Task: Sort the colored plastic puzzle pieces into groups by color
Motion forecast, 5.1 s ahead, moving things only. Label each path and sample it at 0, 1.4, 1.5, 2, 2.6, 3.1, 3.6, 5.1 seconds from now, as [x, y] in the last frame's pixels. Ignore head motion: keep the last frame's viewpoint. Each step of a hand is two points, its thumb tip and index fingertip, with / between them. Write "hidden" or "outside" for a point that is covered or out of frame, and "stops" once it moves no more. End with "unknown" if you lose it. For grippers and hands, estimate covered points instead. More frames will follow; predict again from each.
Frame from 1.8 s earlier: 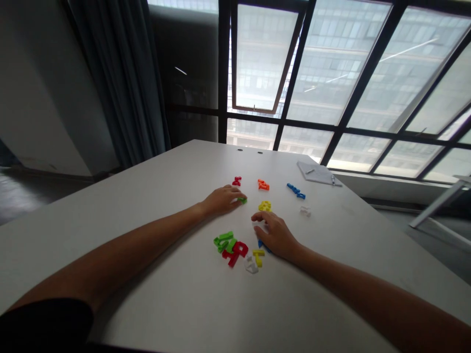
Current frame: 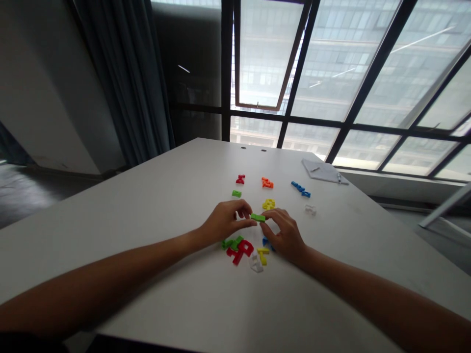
green puzzle piece: [258, 218] [234, 199] stops
green T-shaped puzzle piece: [227, 243] [227, 243] [227, 243] [227, 243] [247, 217] [257, 220] [259, 217] [236, 201]
left hand: [257, 222]/[250, 217] [232, 202]/[232, 202] [232, 204]/[234, 201] [219, 240]/[230, 231] [243, 221]/[243, 216] [254, 223]/[254, 218] [252, 221]/[253, 216] [238, 225]/[241, 222]
right hand: [262, 224]/[260, 221] [260, 227]/[255, 219] [260, 227]/[255, 220] [258, 229]/[253, 230] [261, 226]/[256, 214] [263, 224]/[260, 214] [263, 223]/[262, 215] [259, 225]/[257, 227]

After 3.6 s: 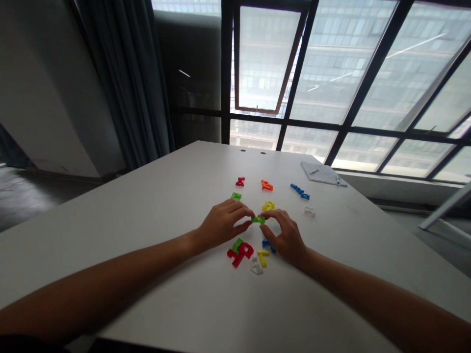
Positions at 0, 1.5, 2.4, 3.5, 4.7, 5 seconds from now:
green T-shaped puzzle piece: [258, 220] [235, 203] stops
green puzzle piece: [237, 245] [237, 245] [253, 216] [257, 218] [236, 208] [232, 206]
left hand: [251, 223]/[253, 218] [238, 228]/[240, 224] [256, 226]/[252, 212] [254, 220]/[252, 214] [242, 221]/[245, 220] [242, 245]/[258, 241]
right hand: [262, 225]/[261, 217] [258, 227]/[256, 229] [258, 232]/[260, 218] [265, 224]/[262, 215] [265, 226]/[259, 226] [265, 225]/[260, 225]

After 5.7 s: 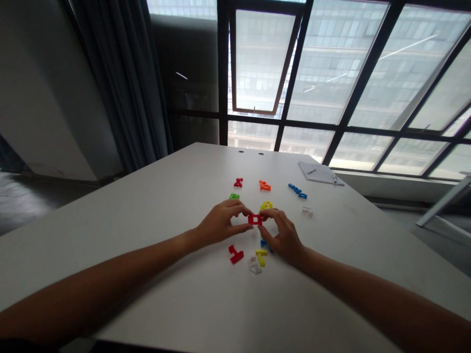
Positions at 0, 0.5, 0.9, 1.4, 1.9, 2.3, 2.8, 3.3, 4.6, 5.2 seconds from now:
red rectangular puzzle piece: [255, 220] [256, 219] [223, 185] [233, 184] stops
blue T-shaped puzzle piece: [265, 244] [265, 244] [265, 244] [265, 244] [265, 239] [264, 228] [258, 220] [257, 216] [299, 196] [299, 196]
red T-shaped puzzle piece: [235, 255] [235, 255] [235, 255] [235, 255] [235, 255] [235, 255] [235, 255] [235, 255] [235, 256] [250, 228]
left hand: [252, 228]/[252, 218] [251, 225]/[252, 214] [224, 187]/[222, 184] [233, 186]/[229, 182] [223, 192]/[227, 193] [238, 208]/[240, 208] [257, 227]/[256, 221] [252, 217]/[252, 212] [238, 249]/[247, 240] [251, 235]/[250, 228]
right hand: [262, 226]/[259, 216] [262, 225]/[263, 212] [263, 226]/[259, 227] [263, 240]/[254, 238] [267, 244]/[258, 240] [265, 224]/[258, 225] [261, 218]/[257, 214] [259, 225]/[258, 210] [311, 193]/[306, 187] [257, 231]/[255, 222]

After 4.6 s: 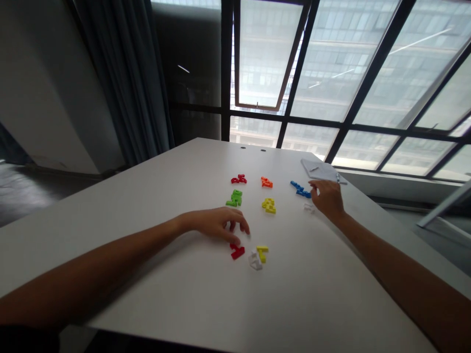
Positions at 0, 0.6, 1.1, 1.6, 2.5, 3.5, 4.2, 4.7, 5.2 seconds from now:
red T-shaped puzzle piece: [237, 251] [252, 224] [260, 220] [260, 220] [257, 216] [224, 189] [233, 182] stops
yellow T-shaped puzzle piece: [263, 252] [263, 252] [263, 252] [263, 252] [263, 252] [263, 252] [263, 252] [261, 223] [260, 223]
left hand: [240, 244]/[249, 235] [252, 231]/[252, 224] [256, 229]/[254, 217] [255, 224]/[252, 220] [254, 220]/[252, 216] [224, 191]/[218, 192] [227, 187]/[224, 185] [257, 230]/[258, 212] [259, 235]/[259, 218]
right hand: [314, 190]/[309, 185] [258, 227]/[257, 218] [263, 217]/[261, 222] [264, 215]/[261, 222] [262, 226]/[261, 209] [265, 236]/[254, 235] [268, 256]/[253, 238] [265, 223]/[266, 215] [266, 227]/[267, 213]

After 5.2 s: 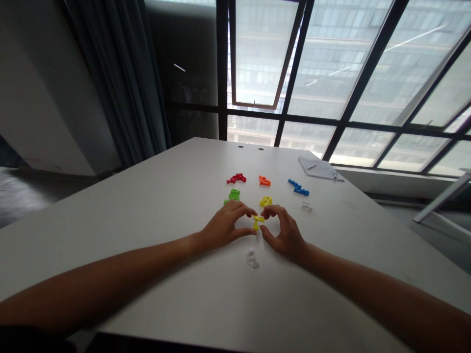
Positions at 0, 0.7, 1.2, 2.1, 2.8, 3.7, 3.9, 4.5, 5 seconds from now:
yellow T-shaped puzzle piece: [257, 222] [277, 208] stops
white puzzle piece: [252, 260] [252, 260] [252, 260] [255, 222] [251, 223] [306, 210] stops
left hand: [256, 233]/[256, 217] [249, 226]/[256, 218] [244, 248]/[260, 241] [255, 231]/[251, 218] [255, 233]/[249, 218] [254, 241]/[252, 241] [254, 245]/[241, 245] [245, 229]/[232, 231] [243, 272]/[256, 226]
right hand: [264, 226]/[264, 211] [284, 205]/[282, 204] [280, 205]/[277, 203] [260, 230]/[258, 219] [262, 231]/[256, 222] [311, 213]/[307, 207] [309, 213]/[304, 207] [297, 216]/[290, 209] [263, 272]/[258, 226]

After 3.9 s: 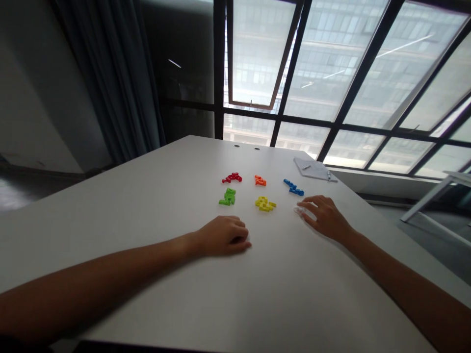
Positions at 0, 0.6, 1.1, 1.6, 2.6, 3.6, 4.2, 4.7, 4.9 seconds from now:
orange puzzle pieces: [261, 180] [261, 180] [261, 180] [261, 180] [260, 181] [256, 199] [251, 195] [245, 199] [246, 197]
blue puzzle piece: [289, 183] [289, 183] [289, 183] [289, 183] hidden [268, 196] [265, 194] [258, 199] [258, 199]
yellow puzzle pieces: [263, 203] [263, 203] [263, 203] [263, 203] [263, 203] [263, 203] [261, 206] [259, 212] [259, 211]
white puzzle piece: [302, 206] [302, 206] [302, 206] [302, 206] hidden [276, 202] hidden hidden hidden
left hand: [249, 245]/[235, 245] [240, 229]/[227, 231] [237, 273]/[252, 226] [238, 271]/[252, 228] [255, 177]/[252, 174] [257, 186]/[263, 180] [242, 202]/[246, 185] [245, 219]/[251, 190] [247, 219]/[252, 192]
right hand: [304, 213]/[300, 207] [293, 215]/[286, 209] [258, 273]/[253, 226] [257, 262]/[251, 226] unknown

